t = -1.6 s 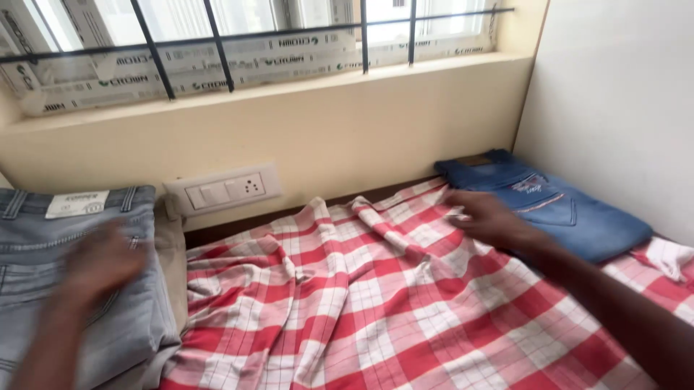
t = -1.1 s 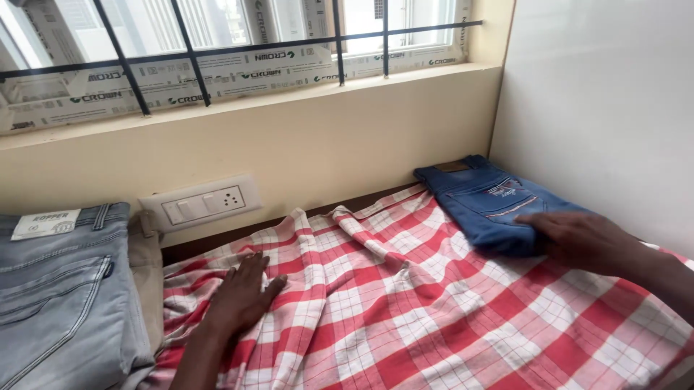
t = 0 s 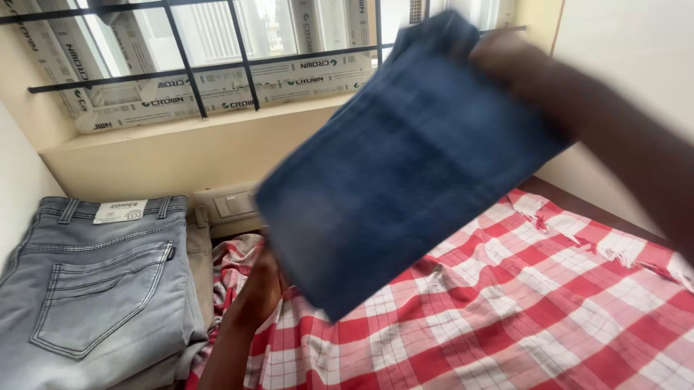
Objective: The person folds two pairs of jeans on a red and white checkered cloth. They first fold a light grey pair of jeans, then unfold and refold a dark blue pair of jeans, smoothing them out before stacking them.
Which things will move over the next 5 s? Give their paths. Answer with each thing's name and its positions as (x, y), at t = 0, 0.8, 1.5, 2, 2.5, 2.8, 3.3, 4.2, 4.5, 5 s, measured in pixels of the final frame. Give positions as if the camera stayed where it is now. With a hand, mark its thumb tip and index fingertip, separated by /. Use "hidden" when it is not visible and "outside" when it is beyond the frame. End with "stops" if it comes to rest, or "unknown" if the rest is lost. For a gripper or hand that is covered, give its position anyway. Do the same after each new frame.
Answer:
dark blue jeans: (407, 168) (387, 269) (418, 255) (436, 255) (324, 212) (311, 267) (299, 260) (358, 255) (351, 257) (349, 255)
left hand: (289, 228)/(301, 230) (254, 232)/(286, 242) (312, 267)/(284, 238) (311, 244)/(311, 241) (131, 183)/(116, 174) (119, 261)/(83, 223) (336, 279)/(318, 256) (253, 336)/(271, 285) (178, 338)/(188, 298) (143, 287)/(159, 261)
right hand: (485, 159)/(499, 137) (321, 373)/(301, 303) (521, 132)/(528, 140) (569, 194)/(580, 194) (555, 168)/(553, 163) (461, 209)/(473, 191) (383, 279)/(352, 251) (518, 251)/(491, 228) (517, 228)/(497, 223) (503, 244)/(501, 243)

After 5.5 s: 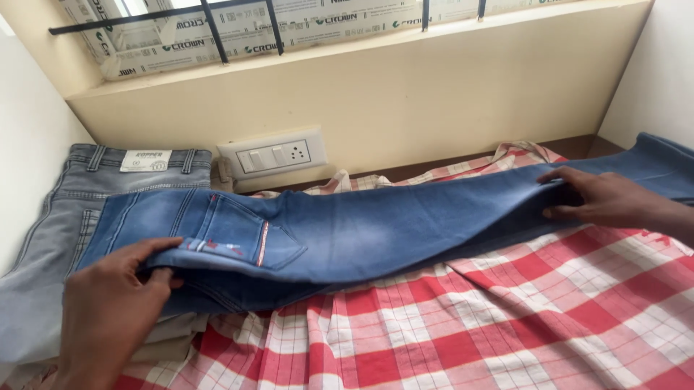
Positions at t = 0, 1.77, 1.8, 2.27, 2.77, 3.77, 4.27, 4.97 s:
dark blue jeans: (369, 233) (358, 246) (359, 244) (355, 242) (356, 236) (349, 244) (338, 253) (341, 244)
left hand: (167, 266)/(176, 236) (100, 321)/(126, 298) (98, 328)/(126, 304) (233, 280)/(234, 224) (246, 257)/(243, 212) (152, 186)/(124, 199) (180, 217)/(143, 195) (399, 280)/(380, 240)
right hand: (551, 207)/(551, 180) outside outside outside outside (590, 196)/(606, 191) (540, 198)/(540, 173) (509, 249)/(495, 214)

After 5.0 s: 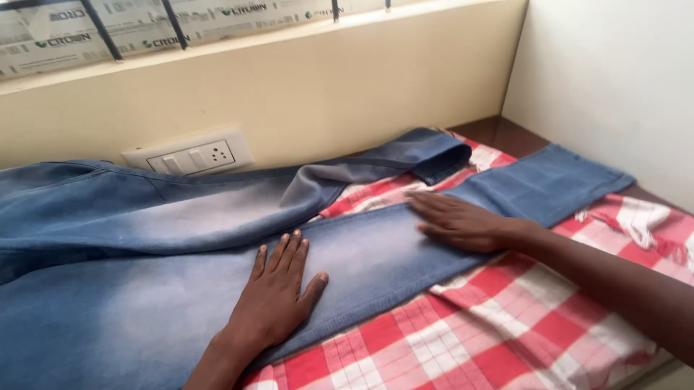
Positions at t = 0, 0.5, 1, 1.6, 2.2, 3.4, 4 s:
left hand: (322, 277)/(301, 239) (323, 276)/(302, 241) (320, 273)/(299, 237) (306, 275)/(288, 238) (168, 305)/(142, 273) (64, 322)/(40, 280) (313, 280)/(296, 241)
right hand: (423, 229)/(410, 198) (554, 171)/(550, 153) (455, 212)/(437, 183) (309, 274)/(305, 234) (319, 276)/(311, 237) (326, 275)/(312, 235) (354, 265)/(352, 223)

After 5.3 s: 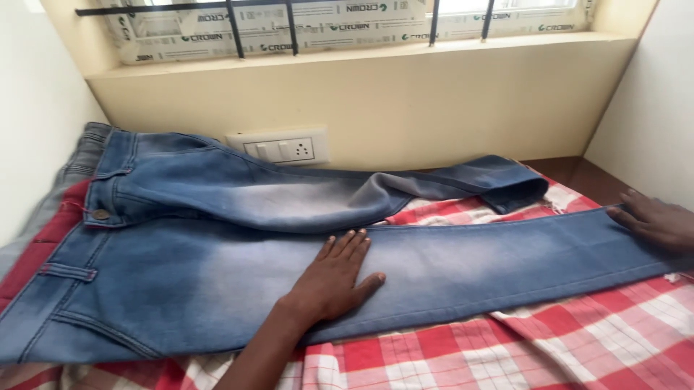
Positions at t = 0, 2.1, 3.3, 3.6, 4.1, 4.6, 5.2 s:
dark blue jeans: (336, 236) hidden (346, 227) (352, 233) (358, 243) (374, 242) (374, 242)
left hand: (380, 278)/(364, 239) (371, 273)/(356, 236) (353, 257)/(322, 207) (293, 212)/(259, 200) (302, 216)/(288, 210) (281, 239)/(268, 212) (370, 210)/(358, 186)

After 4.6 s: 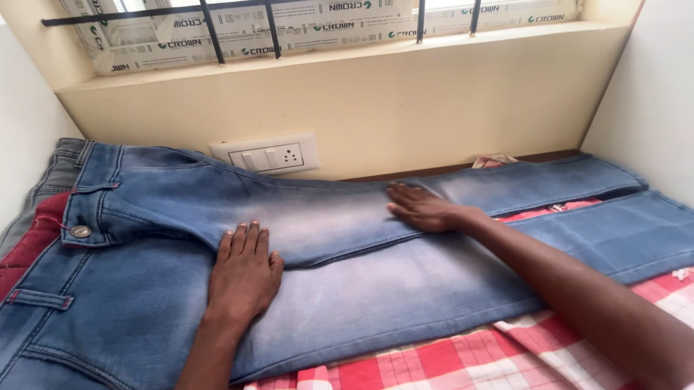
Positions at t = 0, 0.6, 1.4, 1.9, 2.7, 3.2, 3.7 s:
left hand: (275, 253)/(262, 227) (365, 219)/(351, 195) (416, 217)/(395, 194) (412, 215)/(391, 192) (268, 212)/(249, 182) (210, 181)/(192, 152) (175, 165)/(161, 134)
right hand: (392, 208)/(388, 189) (480, 184)/(480, 166) (567, 168)/(571, 163) (465, 183)/(467, 170) (450, 207)/(444, 184) (477, 194)/(473, 172) (544, 165)/(534, 156)

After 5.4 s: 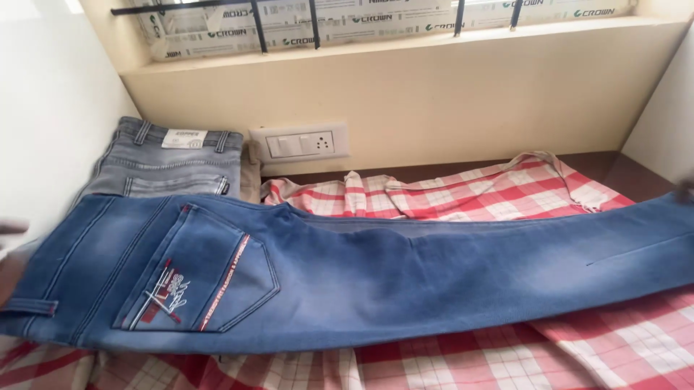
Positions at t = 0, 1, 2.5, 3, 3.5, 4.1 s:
dark blue jeans: hidden (354, 276) (354, 279) (343, 268) (355, 262) (369, 261)

